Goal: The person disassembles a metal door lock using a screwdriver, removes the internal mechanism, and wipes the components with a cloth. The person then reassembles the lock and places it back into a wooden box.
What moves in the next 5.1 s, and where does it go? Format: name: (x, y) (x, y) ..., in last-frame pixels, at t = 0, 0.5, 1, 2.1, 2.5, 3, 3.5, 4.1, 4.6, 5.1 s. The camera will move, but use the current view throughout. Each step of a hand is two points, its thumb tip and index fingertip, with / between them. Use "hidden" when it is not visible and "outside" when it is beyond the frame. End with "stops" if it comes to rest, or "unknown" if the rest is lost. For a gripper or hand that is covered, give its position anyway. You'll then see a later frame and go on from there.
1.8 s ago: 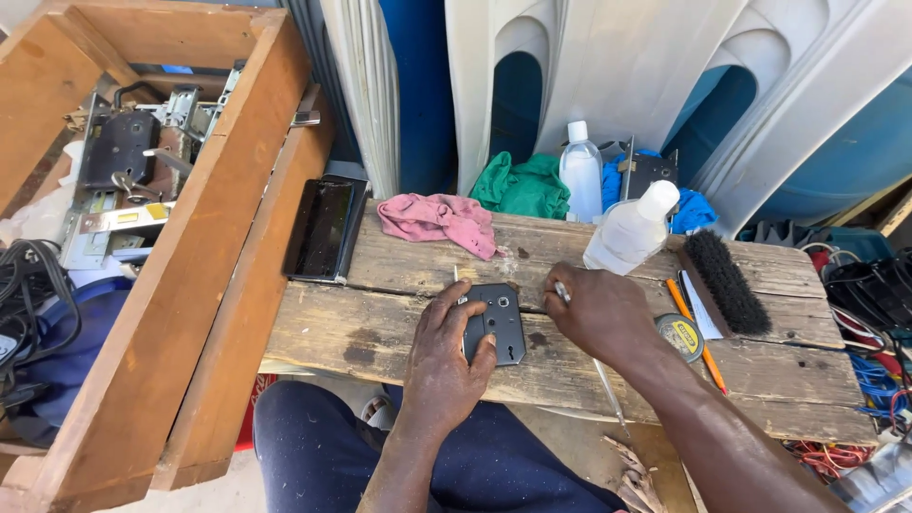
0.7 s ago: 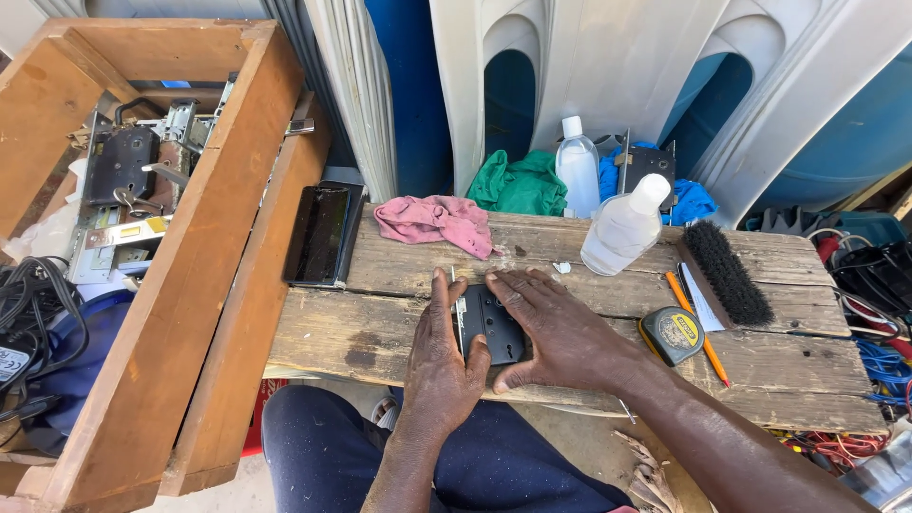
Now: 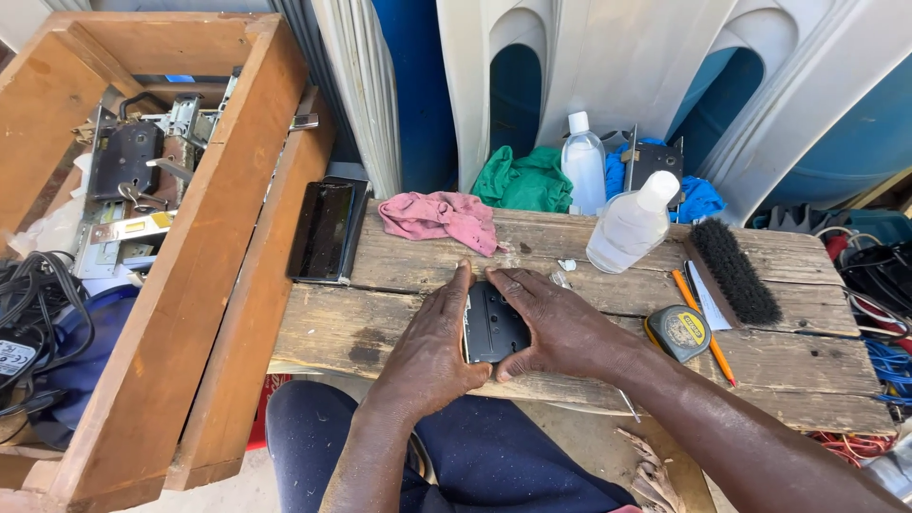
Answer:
left hand: (491, 373)/(465, 265) (494, 373)/(474, 276) (496, 372)/(488, 289) (487, 369)/(465, 376) (496, 374)/(482, 373) (522, 416)/(491, 364) (505, 408)/(490, 367) (494, 400)/(494, 362) (494, 402)/(492, 365) (494, 403)/(491, 369)
right hand: (497, 380)/(492, 270) (497, 375)/(485, 276) (500, 374)/(486, 280) (506, 373)/(488, 293) (507, 373)/(487, 294) stops

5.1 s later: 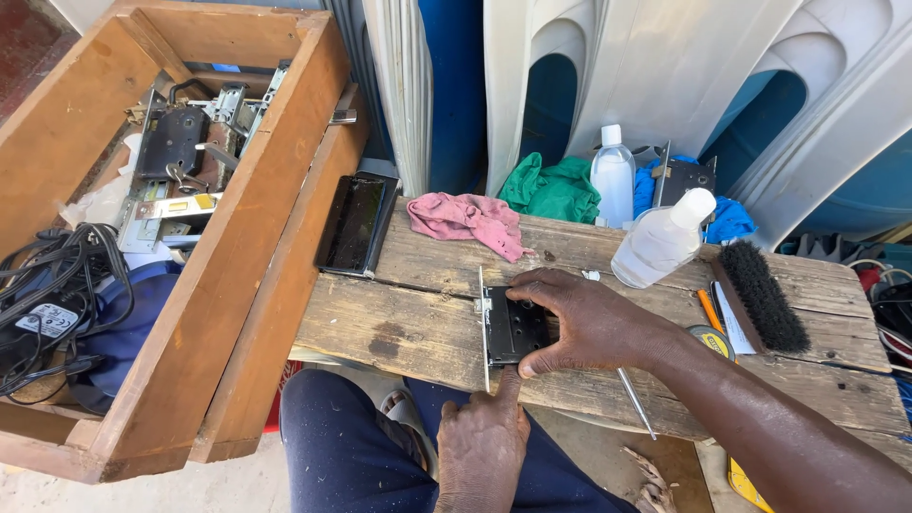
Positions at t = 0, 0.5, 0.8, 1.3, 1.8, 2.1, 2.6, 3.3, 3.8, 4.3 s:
black lock cover plate: (517, 325) (522, 288) (518, 262) (478, 256) (457, 262) stops
small wire spring: hidden hidden hidden hidden hidden (521, 339) (525, 335) (550, 289) (563, 315) (551, 341)
left hand: (510, 407)/(511, 373) (517, 409)/(516, 345) (517, 409)/(517, 342) (514, 410)/(515, 345) (513, 410)/(516, 347) (518, 410)/(515, 344) (520, 410)/(512, 343) (499, 394)/(482, 345) (498, 357)/(498, 311) (489, 359)/(481, 311)
right hand: (523, 372)/(507, 294) (512, 333)/(522, 248) (504, 300)/(522, 223) (469, 302)/(474, 215) (496, 301)/(499, 292) (528, 352)/(521, 330) (528, 347)/(524, 331) (570, 306)/(555, 295) (587, 340)/(574, 319) (576, 355)/(567, 343)

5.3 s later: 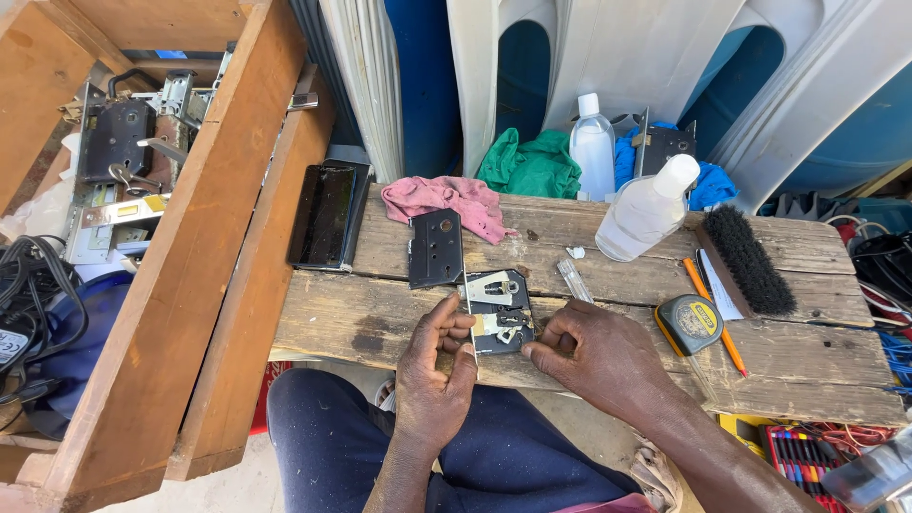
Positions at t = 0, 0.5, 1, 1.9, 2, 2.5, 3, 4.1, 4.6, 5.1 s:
small wire spring: (524, 336) (526, 336) (530, 330) (524, 318) (526, 318) (519, 327) (474, 312) (464, 313) stops
left hand: (464, 347)/(451, 294) (463, 347)/(453, 295) (462, 348)/(453, 296) (467, 345)/(465, 304) (466, 340)/(467, 306) (504, 335)/(505, 322) (467, 315)/(468, 318) (446, 322)/(453, 317) (448, 322)/(453, 320) (445, 325)/(451, 325)
right hand: (530, 348)/(553, 354) (531, 351)/(546, 357) (539, 338)/(560, 356) (538, 325)/(541, 339) (538, 322)/(542, 338) (536, 333)/(544, 340) (540, 315)/(559, 324) (534, 285)/(536, 292) (514, 285)/(507, 285) (535, 286)/(519, 286)

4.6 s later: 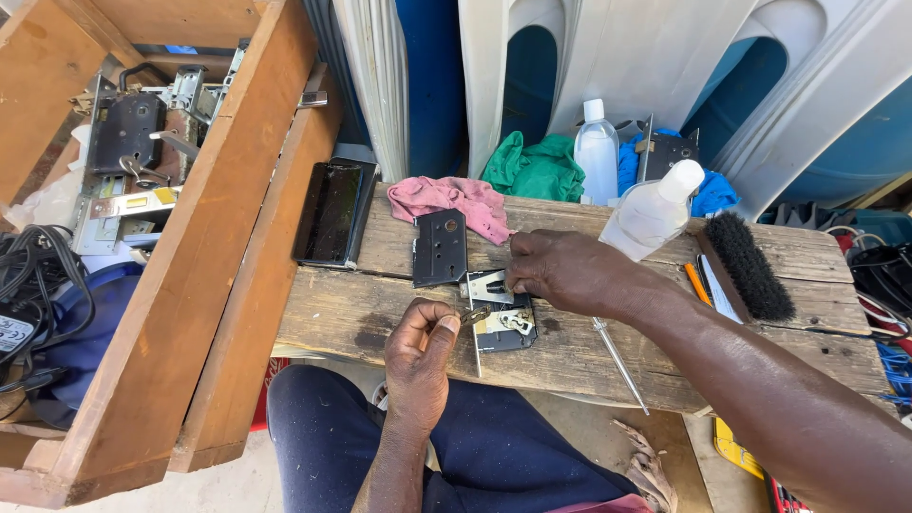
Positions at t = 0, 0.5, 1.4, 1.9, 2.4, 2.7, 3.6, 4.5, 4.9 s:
left hand: (450, 321)/(456, 320) (447, 324)/(454, 324) (507, 364)/(503, 361) (515, 365)/(509, 359) (507, 361)/(505, 359) (504, 360)/(503, 359) (506, 364)/(505, 361) (496, 337)/(499, 340) (500, 323)/(510, 334)
right hand: (516, 287)/(509, 287) (537, 288)/(521, 287) (521, 293)/(518, 289) (529, 331)/(527, 299) (523, 343)/(525, 296) (524, 332)/(518, 304) (525, 326)/(525, 316) (536, 313)/(529, 305) (525, 366)/(509, 295)

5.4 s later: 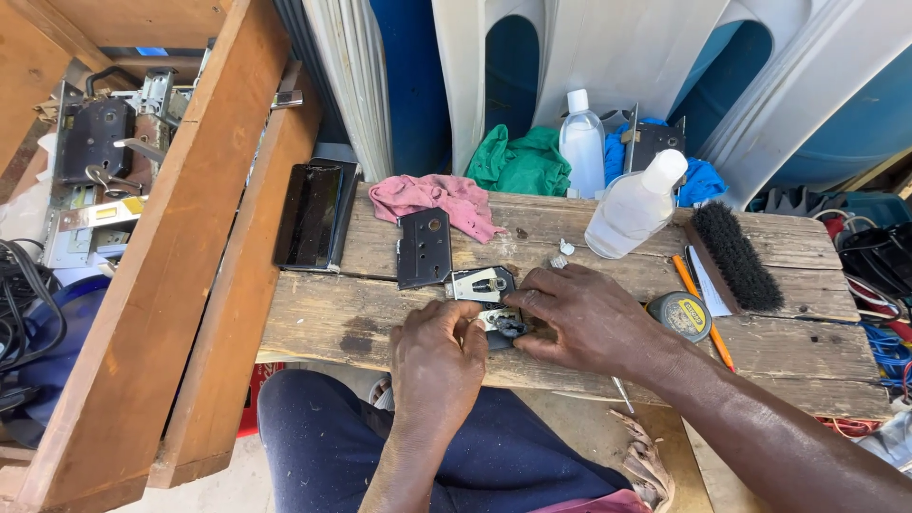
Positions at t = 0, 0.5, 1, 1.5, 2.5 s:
left hand: (478, 327)/(481, 316) (491, 329)/(483, 315) (496, 327)/(486, 313) (494, 328)/(484, 312) (501, 333)/(484, 319)

